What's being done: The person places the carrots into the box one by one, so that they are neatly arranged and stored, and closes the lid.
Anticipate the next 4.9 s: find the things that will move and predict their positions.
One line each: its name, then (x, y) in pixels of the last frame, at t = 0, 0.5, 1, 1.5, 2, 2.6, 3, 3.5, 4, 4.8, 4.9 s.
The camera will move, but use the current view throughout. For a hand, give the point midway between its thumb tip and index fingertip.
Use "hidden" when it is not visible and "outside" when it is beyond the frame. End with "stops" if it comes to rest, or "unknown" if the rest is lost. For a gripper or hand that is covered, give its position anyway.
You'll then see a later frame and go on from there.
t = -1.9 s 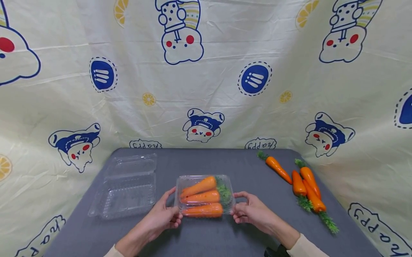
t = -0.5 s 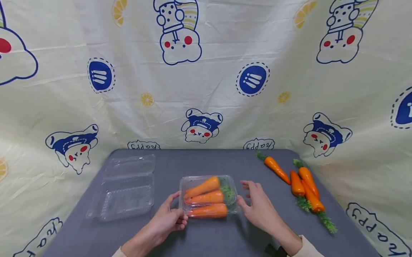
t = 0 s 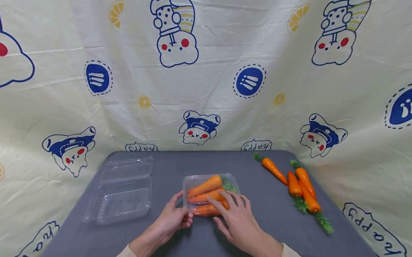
closed clear plastic box of three carrots: (211, 195) (212, 193) (213, 189) (217, 181) (222, 172) (230, 161) (234, 159) (235, 156) (236, 157) stops
left hand: (195, 200) (195, 200) (198, 198) (209, 188) (219, 181) (230, 170) (232, 168) (228, 170) (179, 174) (106, 198) (107, 198)
right hand: (218, 206) (218, 204) (220, 198) (224, 189) (231, 178) (239, 165) (243, 162) (244, 161) stops

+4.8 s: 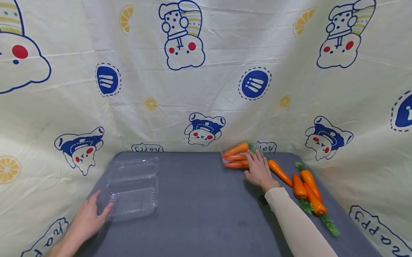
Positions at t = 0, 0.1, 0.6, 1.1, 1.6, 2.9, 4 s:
open clear plastic clamshell box: (131, 189) (131, 189) (140, 188) (152, 189) (167, 190) (201, 194) (204, 195)
left hand: (114, 196) (114, 196) (127, 194) (140, 195) (156, 196) (191, 198) (194, 203)
right hand: (250, 161) (250, 161) (251, 161) (249, 164) (235, 179) (227, 203) (241, 195)

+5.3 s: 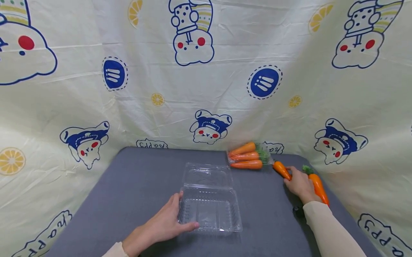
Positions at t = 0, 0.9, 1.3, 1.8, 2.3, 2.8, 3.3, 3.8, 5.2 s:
orange carrot with green top: (283, 171) (292, 165) (291, 159) (282, 158) (270, 159) (257, 161) (240, 164) (224, 176) (205, 195)
right hand: (292, 174) (299, 166) (299, 161) (290, 157) (281, 156) (266, 155) (250, 158) (233, 168) (204, 192)

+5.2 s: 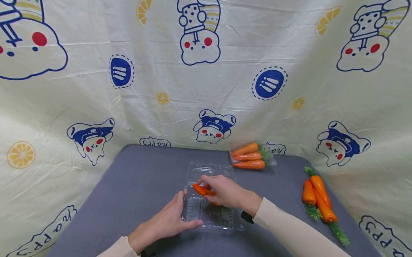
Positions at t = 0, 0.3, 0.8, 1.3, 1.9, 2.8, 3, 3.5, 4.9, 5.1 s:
right hand: (208, 191) (210, 195) (214, 195) (221, 192) (235, 183) (275, 176) (287, 176) (315, 185) (303, 188) (301, 187)

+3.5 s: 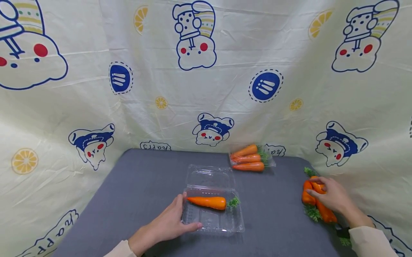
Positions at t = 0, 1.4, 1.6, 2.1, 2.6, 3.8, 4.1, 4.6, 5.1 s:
orange carrot with green top: (308, 195) (302, 190) (300, 189) (295, 187) (295, 185) (288, 177) (284, 176) (276, 174) (269, 174)
right hand: (314, 185) (303, 189) (300, 187) (296, 187) (298, 183) (292, 177) (289, 178) (281, 178) (273, 176)

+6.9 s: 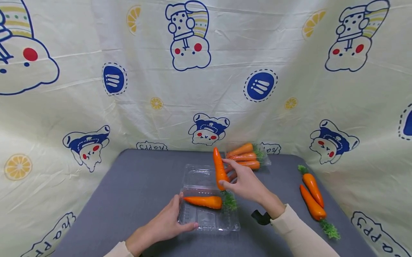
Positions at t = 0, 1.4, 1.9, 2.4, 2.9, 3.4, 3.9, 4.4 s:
orange carrot with green top: (220, 172) (212, 192) (211, 196) (210, 201) (209, 206) (207, 212) stops
right hand: (227, 170) (219, 193) (219, 199) (220, 203) (221, 207) (222, 209) (222, 208) (222, 204)

